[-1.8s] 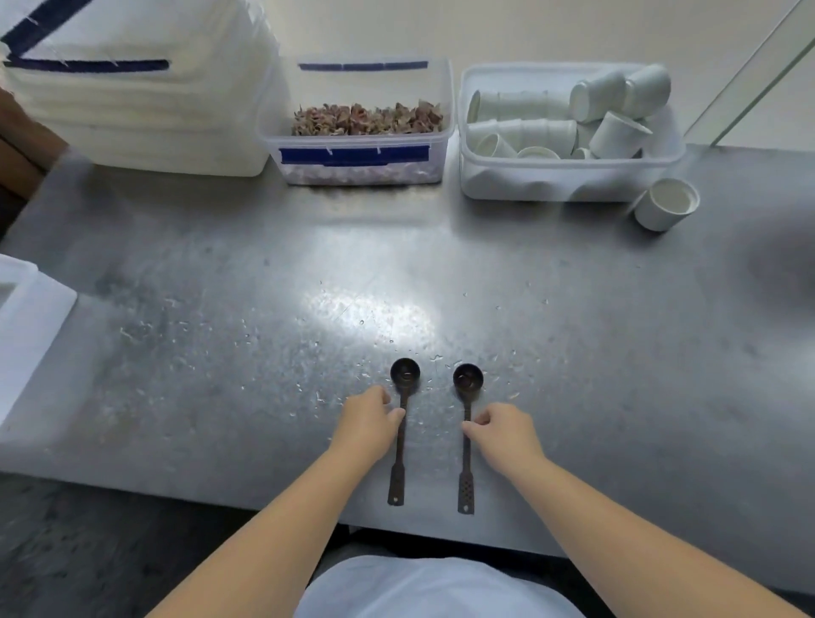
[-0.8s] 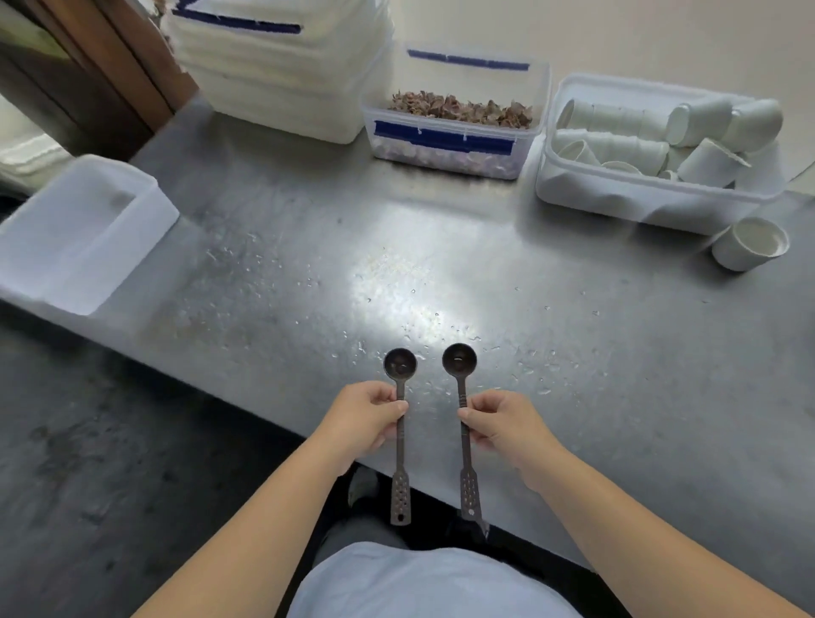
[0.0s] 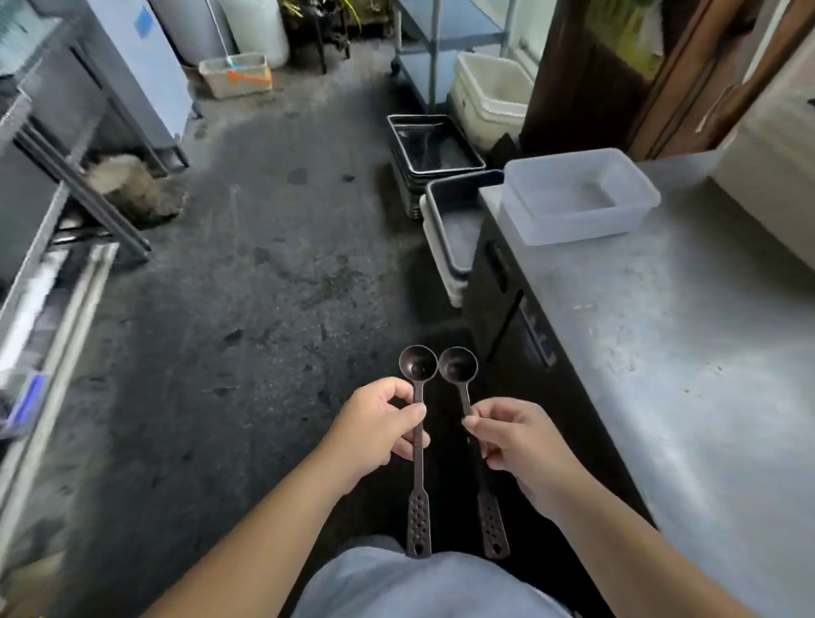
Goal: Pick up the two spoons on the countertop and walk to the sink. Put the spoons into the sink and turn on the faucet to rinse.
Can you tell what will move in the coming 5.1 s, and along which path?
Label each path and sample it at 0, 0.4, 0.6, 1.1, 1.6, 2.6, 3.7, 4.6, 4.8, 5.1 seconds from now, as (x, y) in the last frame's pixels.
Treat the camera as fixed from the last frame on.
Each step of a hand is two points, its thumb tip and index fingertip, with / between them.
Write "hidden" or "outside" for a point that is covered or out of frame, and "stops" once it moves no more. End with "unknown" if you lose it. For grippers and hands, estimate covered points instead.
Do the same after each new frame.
dark brown long-handled measuring spoon: (419, 452) (262, 370) (220, 310) (105, 208) outside outside outside outside stops
dark brown long-handled measuring spoon: (475, 452) (298, 341) (254, 281) (125, 174) outside outside outside outside stops
left hand: (419, 410)/(423, 412) (263, 339)/(264, 342) (216, 290)/(217, 292) (96, 207)/(96, 206) outside outside outside outside outside outside
right hand: (463, 422)/(470, 439) (295, 331)/(301, 338) (255, 284)/(257, 283) (130, 196)/(131, 188) outside outside outside outside outside outside

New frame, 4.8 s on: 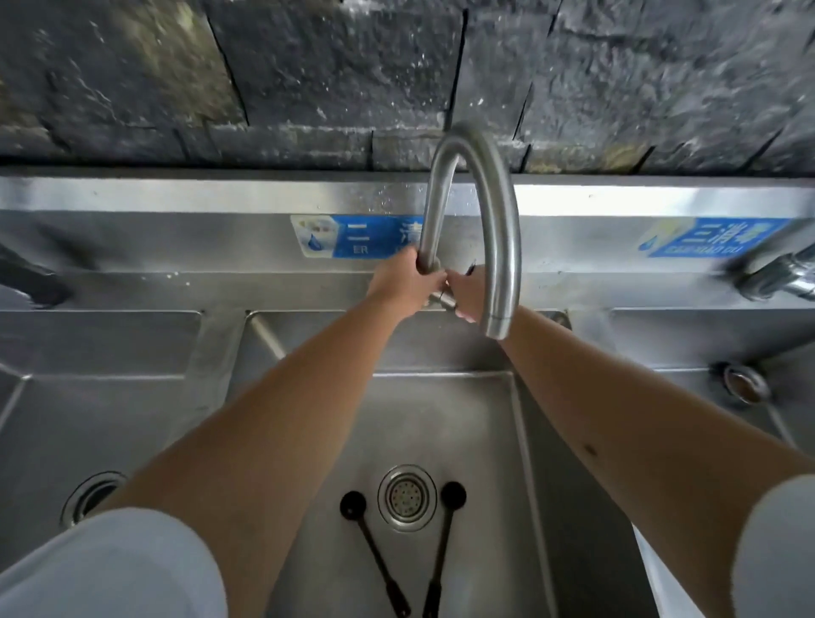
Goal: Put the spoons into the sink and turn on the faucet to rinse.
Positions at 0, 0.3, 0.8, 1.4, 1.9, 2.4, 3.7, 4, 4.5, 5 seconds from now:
dark brown long-handled measuring spoon: (442, 550) (442, 550) (442, 550) (442, 550) (442, 550) (438, 553) (489, 574) (488, 510) (478, 418) (497, 570)
left hand: (447, 275)/(436, 267) (443, 278)/(429, 265) (441, 278)/(433, 262) (442, 290)/(418, 268) (439, 513)/(437, 522) (434, 547)/(446, 545) (472, 478)/(488, 501) (469, 429)/(492, 439) (455, 327)/(488, 338) (485, 465)/(484, 457)
right hand: (459, 275)/(457, 288) (463, 274)/(457, 281) (466, 280)/(462, 287) (455, 304)/(456, 319) (445, 498)/(445, 505) (436, 533)/(443, 541) (464, 502)/(447, 500) (468, 451)/(453, 459) (465, 371)/(438, 377) (476, 545)/(457, 538)

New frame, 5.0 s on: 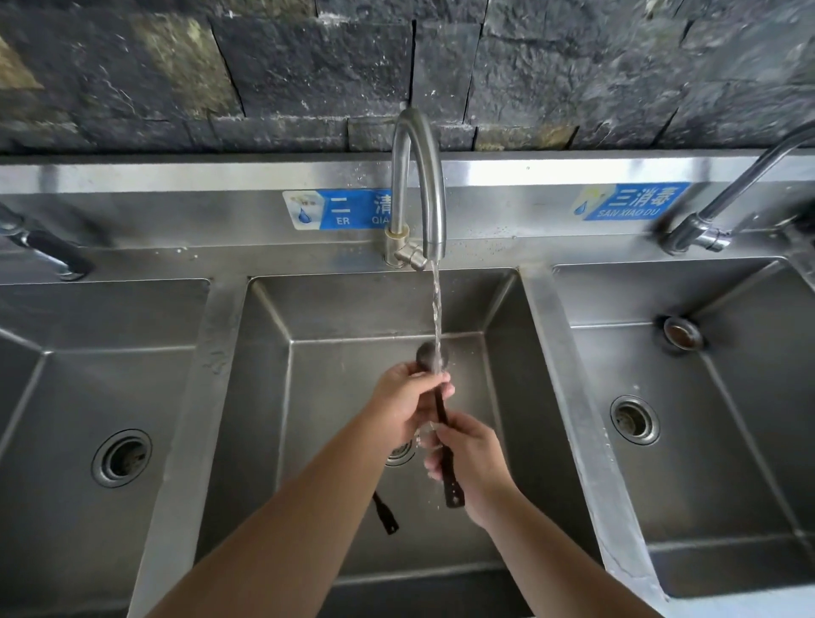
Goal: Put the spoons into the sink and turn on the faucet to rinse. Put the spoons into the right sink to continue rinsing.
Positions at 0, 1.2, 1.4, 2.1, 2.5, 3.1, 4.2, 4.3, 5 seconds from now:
dark brown long-handled measuring spoon: (443, 423) (431, 279) (420, 331) (498, 474) (614, 397) (687, 458) (635, 475) stops
left hand: (445, 379)/(445, 374) (425, 272)/(439, 266) (419, 317)/(432, 321) (496, 458)/(501, 457) (610, 408)/(625, 406) (685, 454)/(692, 453) (639, 393)/(634, 366) (602, 382)/(593, 354) (360, 457)/(354, 459)
right hand: (438, 434)/(423, 430) (428, 290)/(417, 278) (420, 334)/(405, 334) (498, 474)/(481, 466) (625, 436)/(608, 416) (686, 458)/(680, 454) (643, 385)/(653, 368) (607, 374)/(622, 344) (381, 443)/(386, 435)

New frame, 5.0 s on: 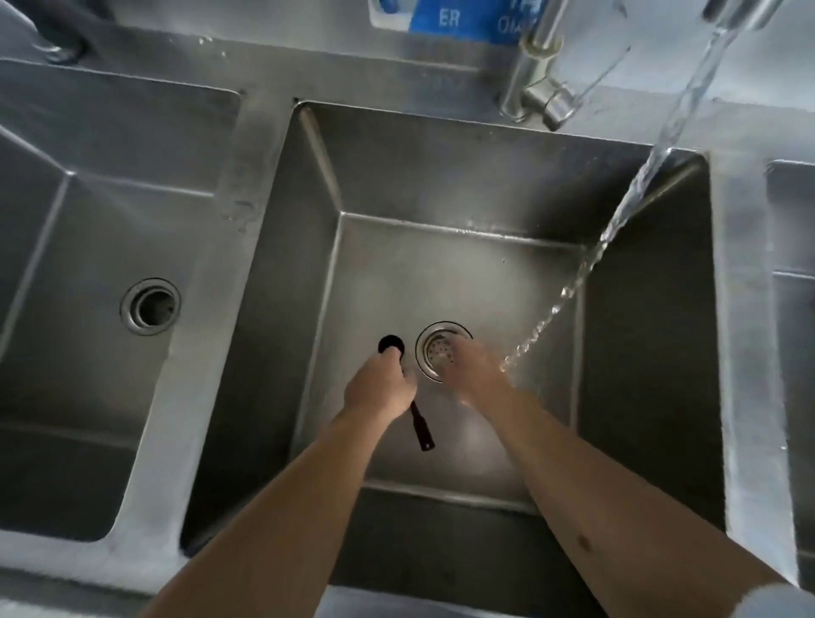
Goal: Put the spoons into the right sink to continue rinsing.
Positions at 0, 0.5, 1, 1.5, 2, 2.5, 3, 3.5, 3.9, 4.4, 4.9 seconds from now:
dark brown long-handled measuring spoon: (407, 394) (409, 401) (486, 430) (521, 436) (532, 393) (553, 263) (569, 233) (528, 401) (530, 419) (571, 243) (542, 329)
left hand: (408, 369)/(400, 369) (410, 383)/(399, 391) (486, 375)/(496, 365) (506, 365)/(511, 359) (526, 354)/(547, 362) (541, 247)/(578, 234) (559, 216)/(598, 212) (525, 352)/(536, 350) (526, 377)/(542, 377) (555, 252)/(579, 239) (530, 319)/(553, 323)
right hand: (436, 359)/(442, 350) (407, 403)/(409, 407) (483, 422)/(475, 427) (522, 431)/(514, 440) (529, 382)/(519, 373) (544, 259)/(534, 253) (540, 241)/(538, 233) (516, 405)/(498, 410) (523, 426)/(507, 432) (556, 253)/(536, 253) (534, 325)/(511, 341)

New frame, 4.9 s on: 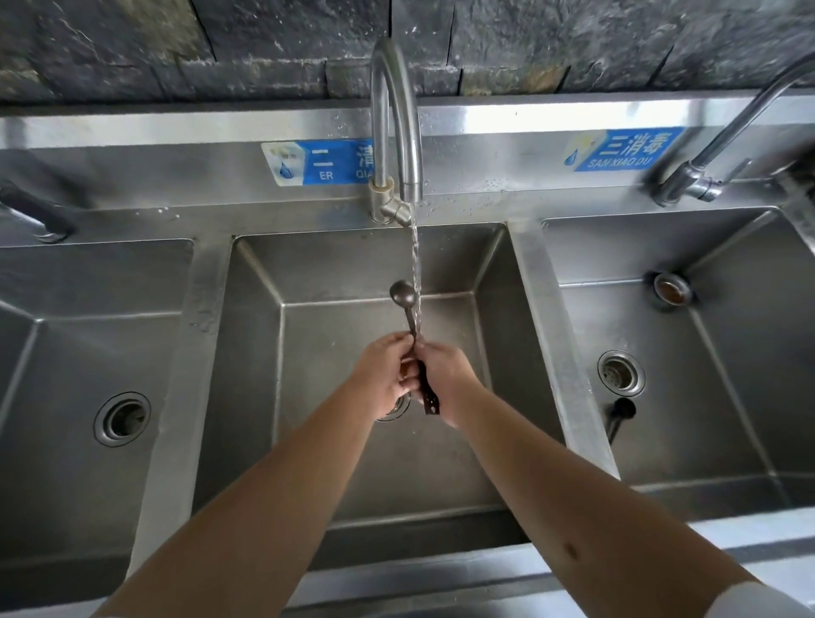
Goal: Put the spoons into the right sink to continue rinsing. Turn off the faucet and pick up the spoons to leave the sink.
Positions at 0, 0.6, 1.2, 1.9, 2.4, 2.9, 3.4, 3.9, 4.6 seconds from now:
dark brown long-handled measuring spoon: (416, 348) (466, 426) (613, 368) (600, 406) (591, 412) (599, 401) stops
left hand: (412, 345)/(424, 343) (456, 411)/(461, 412) (605, 355)/(605, 347) (592, 398)/(588, 394) (586, 400)/(571, 395) (642, 323)/(618, 296) (432, 329)/(405, 313) (392, 245)/(375, 213) (372, 227)/(394, 178)
right hand: (413, 347)/(400, 361) (456, 423)/(448, 440) (602, 373)/(597, 396) (599, 414)/(614, 417) (593, 413)/(593, 424) (624, 343)/(628, 304) (435, 342)/(435, 303) (383, 263)/(388, 244) (395, 199)/(401, 184)

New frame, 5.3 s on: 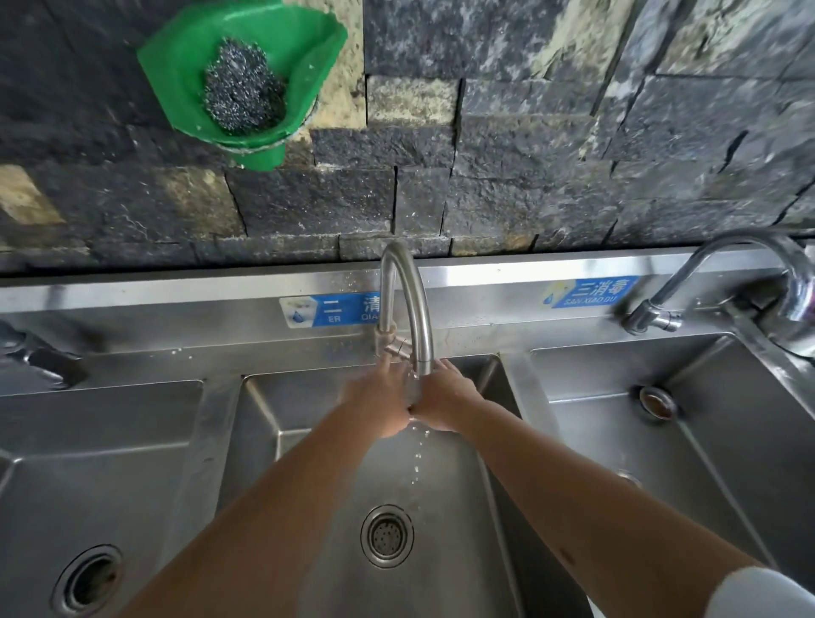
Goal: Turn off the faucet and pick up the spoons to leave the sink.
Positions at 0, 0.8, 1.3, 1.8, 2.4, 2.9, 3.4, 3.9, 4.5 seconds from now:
dark brown long-handled measuring spoon: (612, 536) (612, 536) (612, 536) (612, 536) (606, 546) (613, 539) (676, 502) (725, 549) outside
dark brown long-handled measuring spoon: (651, 566) (651, 566) (651, 566) (651, 566) (639, 576) (639, 565) (741, 537) (793, 579) outside
left hand: (399, 408)/(406, 359) (543, 546)/(511, 501) (703, 568)/(665, 547) (677, 562)/(649, 544) (609, 538)/(590, 532) (606, 519)/(605, 526) (668, 478)/(680, 480) (729, 520)/(719, 513) outside/(777, 617)
right hand: (407, 410)/(411, 361) (539, 539)/(539, 524) (710, 570)/(691, 556) (724, 593)/(704, 580) (630, 561)/(631, 563) (635, 540)/(633, 551) (717, 499)/(710, 509) (775, 548)/(773, 549) outside

